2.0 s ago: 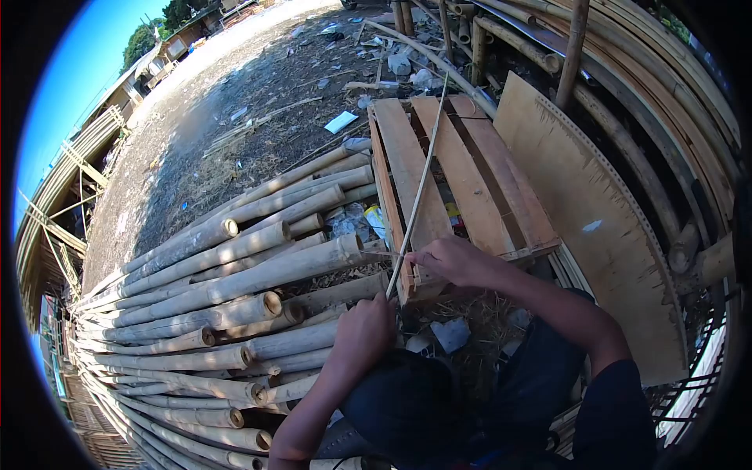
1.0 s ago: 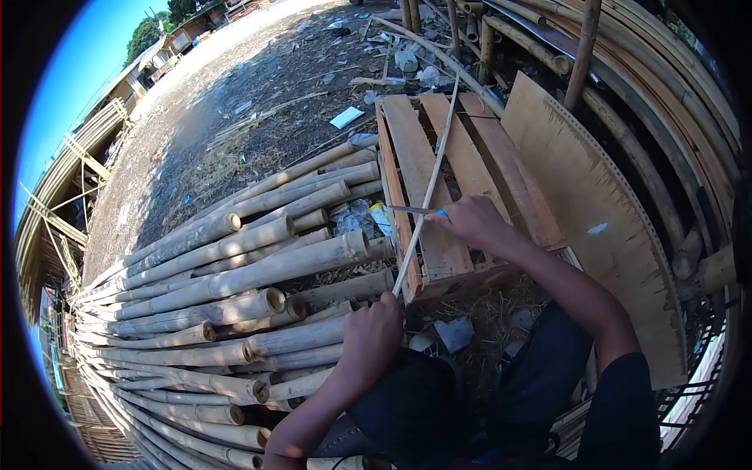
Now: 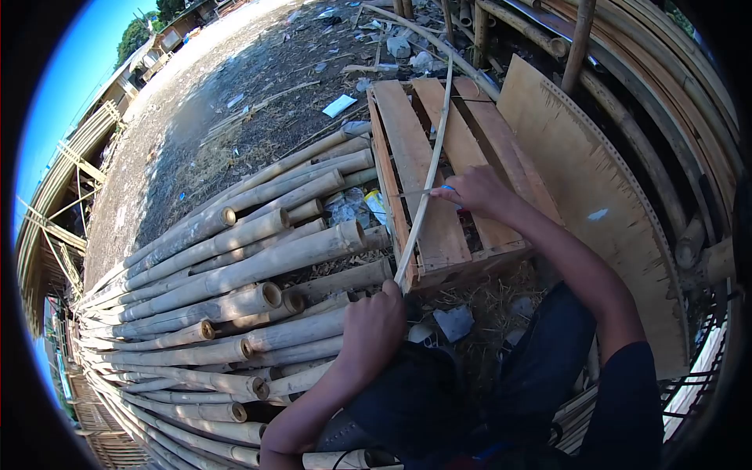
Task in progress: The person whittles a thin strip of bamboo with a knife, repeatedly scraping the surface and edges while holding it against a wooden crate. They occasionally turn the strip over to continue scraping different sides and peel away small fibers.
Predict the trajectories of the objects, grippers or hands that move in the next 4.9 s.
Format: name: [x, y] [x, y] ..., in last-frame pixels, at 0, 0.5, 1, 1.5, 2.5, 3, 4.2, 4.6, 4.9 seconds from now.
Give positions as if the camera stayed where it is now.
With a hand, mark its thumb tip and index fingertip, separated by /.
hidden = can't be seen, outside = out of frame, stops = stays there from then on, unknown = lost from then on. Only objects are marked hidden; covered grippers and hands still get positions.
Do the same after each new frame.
knife with blue handle: [435, 192] [442, 171] [507, 124] [426, 214] [430, 225] [445, 178] [430, 217] [440, 217] [436, 211]
left hand: [391, 309]/[387, 315] [396, 310]/[386, 314] [393, 306]/[381, 310] [401, 303]/[386, 306] [398, 304]/[386, 311] [393, 302]/[387, 305] [398, 301]/[385, 307] [403, 302]/[388, 309] [406, 305]/[392, 312]
right hand: [429, 193]/[455, 200] [442, 177]/[467, 180] [507, 125]/[521, 142] [431, 218]/[453, 225] [431, 230]/[460, 238] [441, 183]/[468, 197] [432, 217]/[453, 225] [440, 215]/[465, 236] [440, 215]/[460, 225]

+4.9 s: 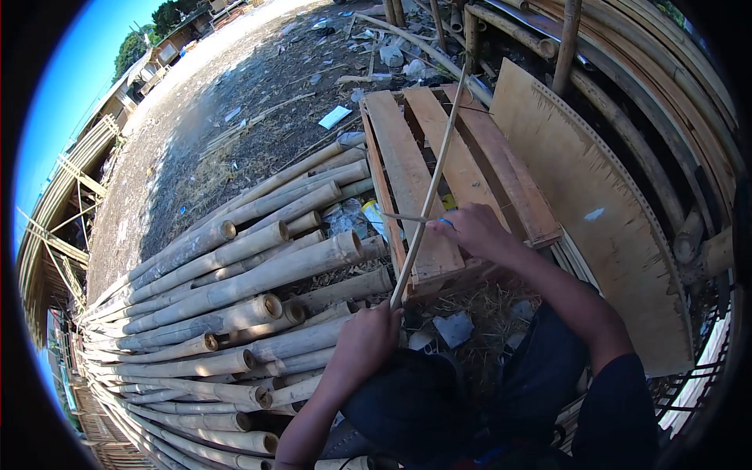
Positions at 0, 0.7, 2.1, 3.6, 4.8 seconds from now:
thin bamboo strip: [432, 190] [430, 186] [437, 189] [438, 184] [454, 181]
knife with blue handle: [428, 220] [443, 183] [467, 152] [437, 191] [481, 139]
right hand: [431, 224]/[453, 232] [447, 180]/[474, 194] [468, 154]/[488, 168] [436, 197]/[462, 205] [482, 142]/[499, 156]

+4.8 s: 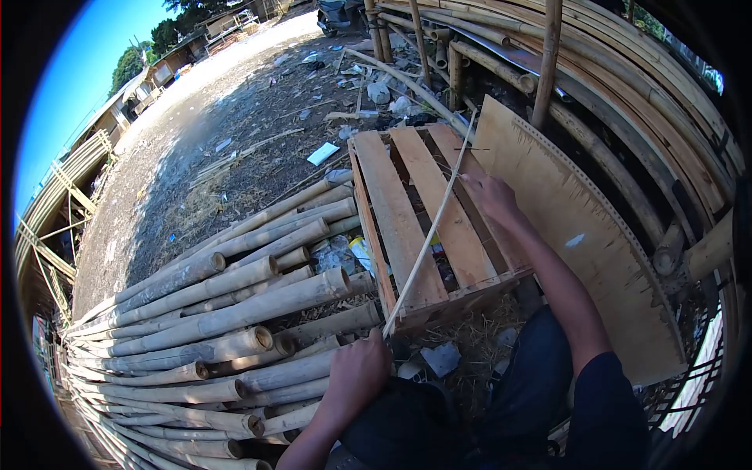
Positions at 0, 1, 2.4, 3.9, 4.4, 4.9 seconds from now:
knife with blue handle: [463, 177] [476, 178] [458, 192] [457, 187] [456, 188] [495, 169]
right hand: [463, 180]/[480, 193] [478, 180]/[495, 194] [457, 195]/[479, 202] [458, 190]/[476, 197] [455, 192]/[472, 195] [486, 177]/[496, 183]

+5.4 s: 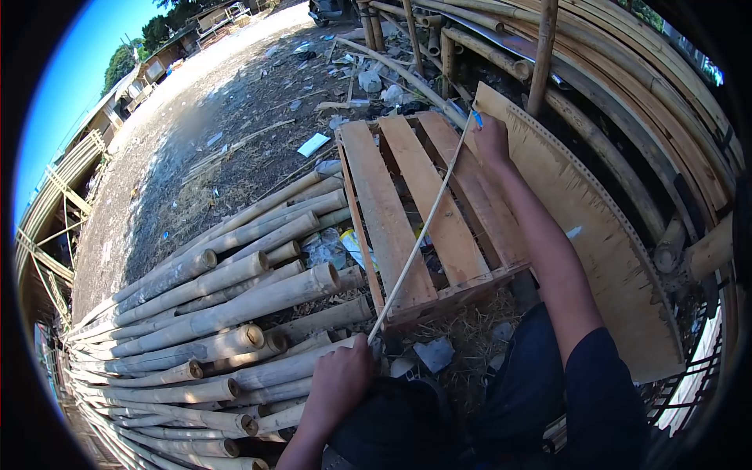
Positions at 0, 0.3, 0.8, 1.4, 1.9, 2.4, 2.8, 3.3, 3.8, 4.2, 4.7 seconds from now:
thin bamboo strip: [428, 223] [424, 227] [415, 240] [415, 243] [417, 241] [426, 235] [425, 234] [426, 231] [428, 224] [425, 223] [419, 229]
knife with blue handle: [475, 115] [469, 150] [374, 316] [405, 284] [456, 228] [440, 242] [427, 261] [459, 187] [474, 177] [456, 176] [441, 192]
right hand: [471, 125]/[476, 122] [462, 155]/[473, 174] [382, 322]/[399, 330] [413, 280]/[438, 295] [455, 231]/[475, 249] [440, 244]/[466, 259] [433, 260]/[459, 270] [460, 190]/[479, 205] [471, 177]/[486, 190] [458, 178]/[475, 189] [444, 192]/[462, 201]

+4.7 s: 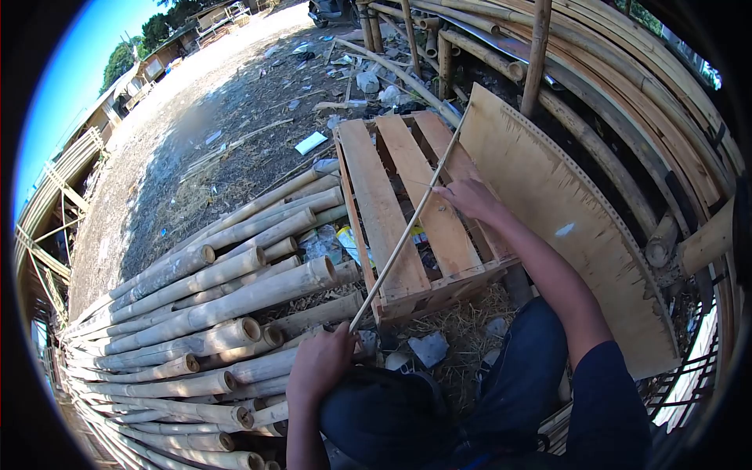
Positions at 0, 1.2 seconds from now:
thin bamboo strip: [412, 221] [390, 244]
knife with blue handle: [435, 188] [469, 168]
left hand: [356, 338]/[344, 339] [337, 275]/[330, 237]
right hand: [437, 187]/[455, 196] [472, 173]/[479, 196]

